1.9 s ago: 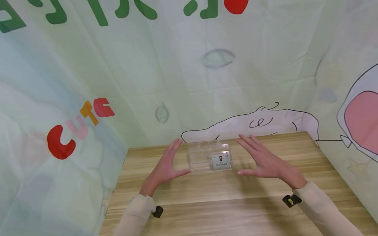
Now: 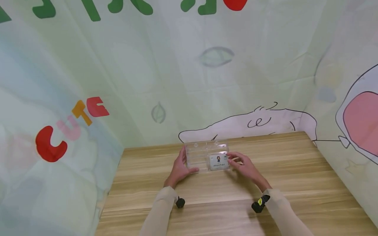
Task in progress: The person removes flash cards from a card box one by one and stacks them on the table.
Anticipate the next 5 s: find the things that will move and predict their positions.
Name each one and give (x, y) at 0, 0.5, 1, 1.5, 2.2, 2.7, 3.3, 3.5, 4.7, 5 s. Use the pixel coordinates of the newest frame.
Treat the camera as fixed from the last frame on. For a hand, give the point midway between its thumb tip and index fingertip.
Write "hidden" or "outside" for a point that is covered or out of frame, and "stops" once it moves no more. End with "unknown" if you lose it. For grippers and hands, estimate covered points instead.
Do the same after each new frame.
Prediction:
light blue 'mother' flash card: (219, 161) (219, 161) (219, 162) (220, 162) (235, 157) (245, 171) (245, 180) stops
right hand: (220, 157) (219, 158) (220, 160) (219, 159) (233, 151) (241, 163) (241, 174) (240, 173) (234, 165) (226, 161)

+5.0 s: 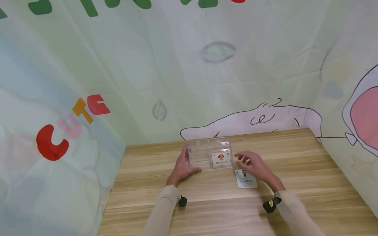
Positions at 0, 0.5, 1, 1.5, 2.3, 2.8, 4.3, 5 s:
pale yellow 'tongue' flash card: (221, 159) (221, 159) (221, 159) (220, 160) (220, 161) (225, 158) (247, 170) (247, 177)
right hand: (228, 159) (221, 156) (221, 157) (221, 158) (219, 160) (222, 155) (242, 166) (242, 173)

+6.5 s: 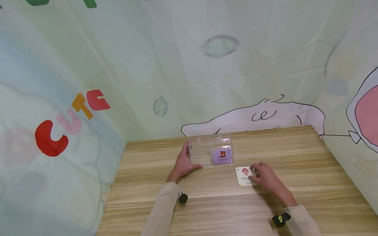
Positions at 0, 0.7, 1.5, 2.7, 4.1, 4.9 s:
right hand: (241, 172) (240, 168) (223, 155) (222, 155) stops

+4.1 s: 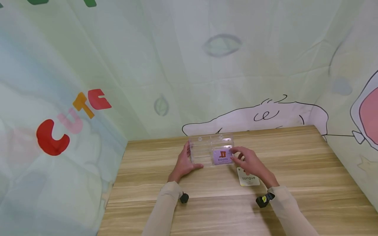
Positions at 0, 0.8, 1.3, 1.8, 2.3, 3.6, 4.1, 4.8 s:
purple 'boots' flash card: (223, 156) (222, 156) (223, 156) (223, 157) (222, 157) (232, 154) (243, 163) (248, 173)
right hand: (222, 154) (222, 153) (222, 154) (222, 154) (221, 157) (227, 150) (237, 158) (242, 168)

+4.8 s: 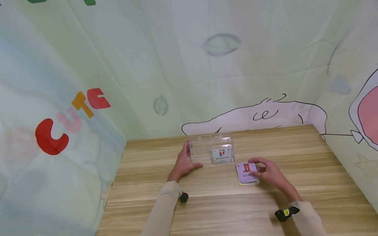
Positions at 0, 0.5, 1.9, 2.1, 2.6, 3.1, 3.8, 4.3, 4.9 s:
right hand: (241, 167) (241, 169) (240, 171) (240, 171) (238, 166) (228, 156) (222, 153) (222, 153) (220, 156)

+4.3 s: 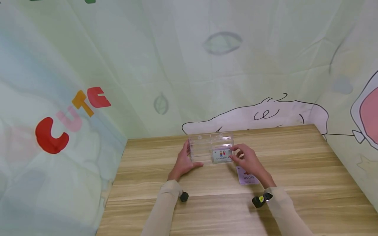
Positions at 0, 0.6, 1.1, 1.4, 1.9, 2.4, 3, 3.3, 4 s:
light blue 'parents' flash card: (223, 155) (222, 155) (224, 153) (227, 152) (234, 152) (243, 159) (247, 170) (248, 172) (248, 174)
right hand: (223, 153) (221, 156) (221, 153) (223, 150) (230, 149) (238, 155) (243, 165) (243, 167) (243, 169)

